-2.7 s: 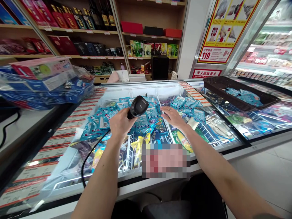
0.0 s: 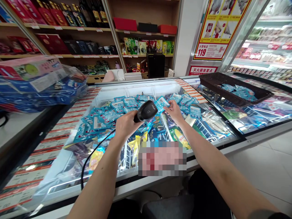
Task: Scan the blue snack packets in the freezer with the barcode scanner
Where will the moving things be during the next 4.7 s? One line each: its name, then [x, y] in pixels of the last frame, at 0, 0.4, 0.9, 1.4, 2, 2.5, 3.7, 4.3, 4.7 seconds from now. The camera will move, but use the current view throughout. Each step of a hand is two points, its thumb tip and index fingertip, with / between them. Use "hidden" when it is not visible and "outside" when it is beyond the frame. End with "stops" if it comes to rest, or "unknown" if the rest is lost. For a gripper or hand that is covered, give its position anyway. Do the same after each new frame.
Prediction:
black corded barcode scanner: [146, 111] [146, 111] [143, 108] [142, 109] [133, 106] [125, 108] [140, 108] [136, 112] [137, 112]
blue snack packet: [162, 105] [162, 105] [165, 107] [187, 108] [187, 110] [182, 112] stops
blue snack packet: hidden hidden hidden hidden hidden hidden [153, 113] [158, 107] [157, 107]
left hand: [143, 120]/[140, 116] [143, 120]/[140, 115] [141, 117]/[137, 113] [141, 118]/[136, 113] [133, 115]/[127, 111] [124, 117]/[119, 112] [139, 117]/[134, 113] [134, 121]/[130, 119] [136, 121]/[132, 119]
right hand: [164, 107]/[168, 104] [164, 107]/[168, 105] [168, 108]/[169, 101] [188, 110]/[191, 106] [181, 112]/[181, 109] [160, 114]/[159, 111] [158, 116]/[161, 111] [162, 109]/[164, 104] [161, 110]/[163, 107]

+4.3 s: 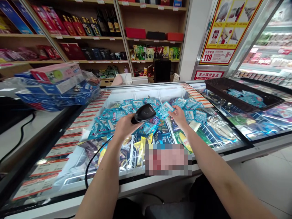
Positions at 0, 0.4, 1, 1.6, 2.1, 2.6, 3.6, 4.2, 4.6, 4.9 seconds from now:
black corded barcode scanner: [144, 114] [146, 114] [149, 115] [150, 115] [143, 112] [140, 111] [130, 107] [128, 107] [131, 108] [134, 109]
blue snack packet: [165, 110] [164, 110] [165, 110] [165, 110] [170, 109] [183, 109] hidden hidden hidden hidden
left hand: [143, 122]/[139, 120] [145, 122]/[140, 120] [146, 123]/[144, 118] [146, 124]/[144, 119] [142, 120]/[138, 116] [139, 119]/[134, 115] [131, 115]/[126, 114] [128, 115]/[124, 113] [130, 116]/[126, 113] [133, 117]/[129, 113]
right hand: [168, 112]/[171, 107] [167, 113]/[170, 110] [165, 115]/[168, 112] [165, 115]/[169, 113] [170, 111]/[175, 105] [183, 109]/[186, 106] [168, 112]/[168, 107] [149, 110]/[150, 103] [153, 117]/[153, 113] [158, 113]/[161, 111]

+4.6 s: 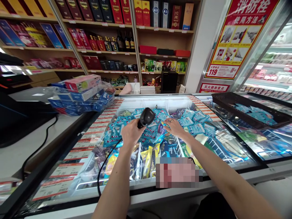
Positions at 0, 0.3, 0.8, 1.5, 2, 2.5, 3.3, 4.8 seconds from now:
black corded barcode scanner: [146, 117] [149, 119] [153, 120] [159, 123] [159, 124] [154, 120] [148, 117] [143, 126]
blue snack packet: [162, 128] [164, 124] [169, 120] [171, 119] [171, 120] [176, 119] [187, 122] hidden
left hand: [145, 125]/[141, 122] [148, 126]/[144, 122] [152, 128]/[148, 123] [156, 131]/[154, 127] [156, 131]/[154, 126] [152, 128]/[148, 125] [147, 125]/[143, 122] [142, 133]/[138, 132]
right hand: [164, 127]/[164, 123] [169, 124]/[172, 121] [173, 123]/[173, 120] [172, 124]/[173, 120] [172, 124]/[173, 120] [182, 121]/[183, 115] [182, 123]/[182, 119] [156, 115]/[158, 109]

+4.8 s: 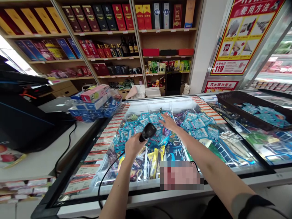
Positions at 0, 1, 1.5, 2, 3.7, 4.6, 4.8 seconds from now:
black corded barcode scanner: [148, 132] [153, 141] [157, 143] [158, 143] [166, 143] [166, 142] [164, 144]
blue snack packet: hidden [163, 129] [167, 131] hidden [177, 134] [178, 133] [183, 130]
left hand: [147, 139]/[144, 137] [150, 151]/[147, 145] [154, 152]/[152, 145] [156, 152]/[153, 147] [165, 152]/[160, 148] stops
right hand: [160, 121]/[161, 114] [165, 133]/[170, 126] [169, 134]/[172, 128] unknown

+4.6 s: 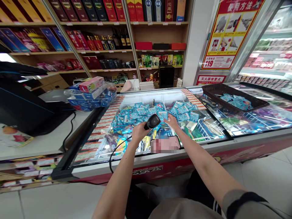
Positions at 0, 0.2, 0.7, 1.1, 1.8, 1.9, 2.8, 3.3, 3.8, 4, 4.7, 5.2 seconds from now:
blue snack packet: [163, 116] [168, 114] [185, 116] hidden hidden hidden hidden hidden hidden hidden hidden hidden
blue snack packet: hidden hidden hidden hidden [160, 118] [161, 117] [166, 116] [166, 116] [168, 116] [172, 114] [180, 118] hidden
right hand: [164, 119]/[166, 118] [168, 117]/[172, 113] [181, 117]/[184, 114] [168, 118]/[167, 117] [165, 117]/[165, 117] [167, 116]/[167, 116] [172, 116]/[172, 115] [172, 116]/[172, 115] [174, 115]/[172, 114] [178, 114]/[175, 113] [175, 119]/[174, 117] [172, 118]/[171, 117]

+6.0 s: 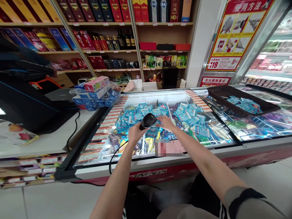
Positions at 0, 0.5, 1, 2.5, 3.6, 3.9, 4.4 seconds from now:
black corded barcode scanner: [148, 121] [150, 122] [152, 124] [159, 127] stops
blue snack packet: [158, 122] [160, 124] [167, 124] [173, 120] stops
left hand: [149, 127]/[145, 125] [151, 129]/[146, 127] [152, 130]/[147, 128] [157, 134]/[154, 130] stops
right hand: [156, 125]/[156, 118] [160, 128]/[158, 118] [170, 121]/[173, 121] [176, 121]/[179, 119] stops

